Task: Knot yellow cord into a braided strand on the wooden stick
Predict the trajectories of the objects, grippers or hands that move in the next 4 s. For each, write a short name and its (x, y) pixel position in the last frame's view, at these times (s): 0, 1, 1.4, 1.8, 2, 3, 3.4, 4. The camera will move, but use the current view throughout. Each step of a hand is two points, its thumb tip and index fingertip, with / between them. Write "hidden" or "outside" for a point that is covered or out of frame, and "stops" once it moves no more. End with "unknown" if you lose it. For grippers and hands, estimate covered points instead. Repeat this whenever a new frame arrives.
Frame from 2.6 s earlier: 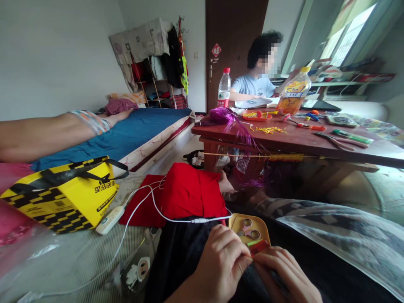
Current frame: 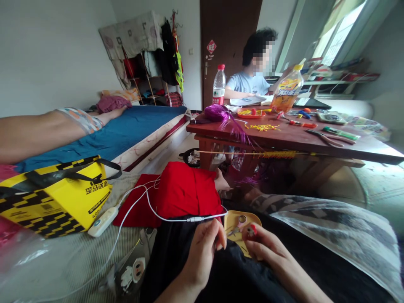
short yellow cord: hidden (237, 236) (240, 241) (241, 241) (241, 241) (234, 235) (229, 230) (222, 223)
red lighter: (251, 231) (254, 241) (250, 247) (250, 246) (249, 244) hidden hidden (249, 247)
left hand: (217, 219)/(222, 248) (236, 235)/(235, 248) (238, 238)/(237, 253) (238, 239)/(238, 253) (238, 239)/(237, 252) (234, 232)/(232, 246) (227, 226)/(226, 238) (220, 221)/(219, 234)
right hand: (249, 239)/(243, 236) (256, 227)/(248, 253) (252, 231)/(251, 256) (252, 230)/(246, 251) (250, 231)/(245, 248) (261, 248)/(255, 249) (246, 245)/(244, 231) (259, 230)/(251, 227)

